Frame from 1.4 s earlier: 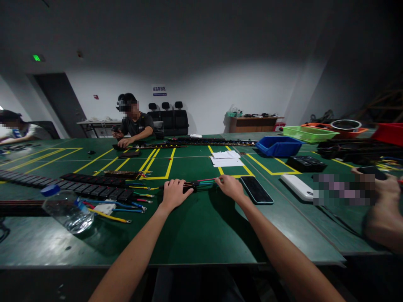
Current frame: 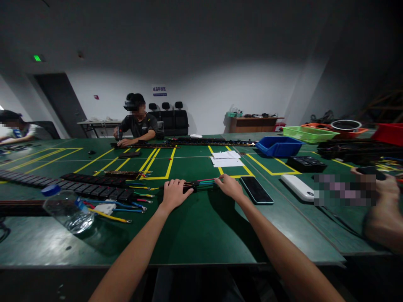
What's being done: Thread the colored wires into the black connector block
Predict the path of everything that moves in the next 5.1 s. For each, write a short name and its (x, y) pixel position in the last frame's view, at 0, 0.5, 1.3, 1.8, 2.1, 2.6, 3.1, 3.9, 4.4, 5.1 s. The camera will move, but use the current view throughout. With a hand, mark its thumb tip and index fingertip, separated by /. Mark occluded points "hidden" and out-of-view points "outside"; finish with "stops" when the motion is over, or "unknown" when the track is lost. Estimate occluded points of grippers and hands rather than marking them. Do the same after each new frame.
right hand: (216, 179)/(220, 180) (216, 176)/(218, 174) (218, 174)/(217, 174) (217, 175)/(218, 180) (214, 173)/(216, 170) (217, 176)/(220, 181) (219, 177)/(220, 172) (219, 178)/(219, 180) stops

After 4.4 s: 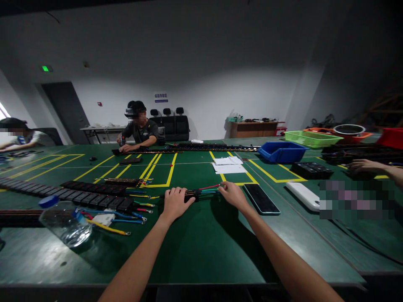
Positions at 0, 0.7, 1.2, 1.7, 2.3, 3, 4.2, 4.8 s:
right hand: (220, 188)/(220, 185) (220, 187)/(220, 185) (220, 188)/(220, 185) (221, 183)/(220, 176) (215, 188)/(214, 180) (216, 192)/(216, 187) (225, 184)/(221, 181) (222, 185)/(218, 182)

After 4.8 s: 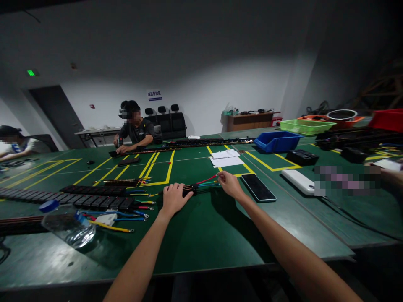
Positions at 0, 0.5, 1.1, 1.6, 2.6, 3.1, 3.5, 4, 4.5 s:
right hand: (220, 178)/(216, 176) (226, 182)/(221, 185) (218, 181)/(219, 183) (218, 179)/(216, 178) (218, 180)/(219, 182) (217, 179)/(218, 175) (218, 181)/(217, 177) (219, 181)/(217, 178) (221, 182)/(219, 182)

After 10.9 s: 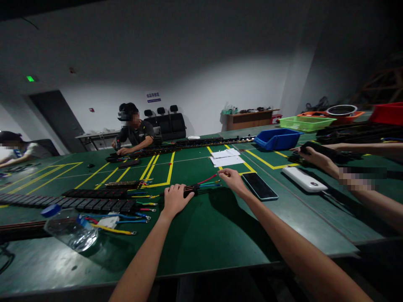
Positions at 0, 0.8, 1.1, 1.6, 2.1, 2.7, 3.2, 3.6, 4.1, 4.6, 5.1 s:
right hand: (220, 174)/(217, 174) (221, 177)/(217, 176) (222, 174)/(217, 172) (224, 175)/(217, 174) (224, 178)/(217, 176) (222, 174)/(215, 170) (223, 182)/(217, 180) (220, 174)/(214, 170) (224, 184)/(218, 182) (223, 181)/(219, 182) (218, 182)/(221, 185)

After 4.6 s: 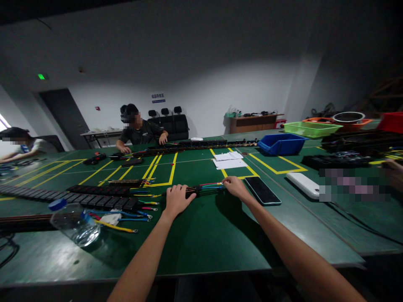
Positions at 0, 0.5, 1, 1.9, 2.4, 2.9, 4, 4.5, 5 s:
right hand: (225, 183)/(221, 184) (220, 184)/(223, 187) (220, 177)/(221, 181) (218, 176)/(219, 177) (221, 178)/(219, 178) (222, 184)/(219, 181) stops

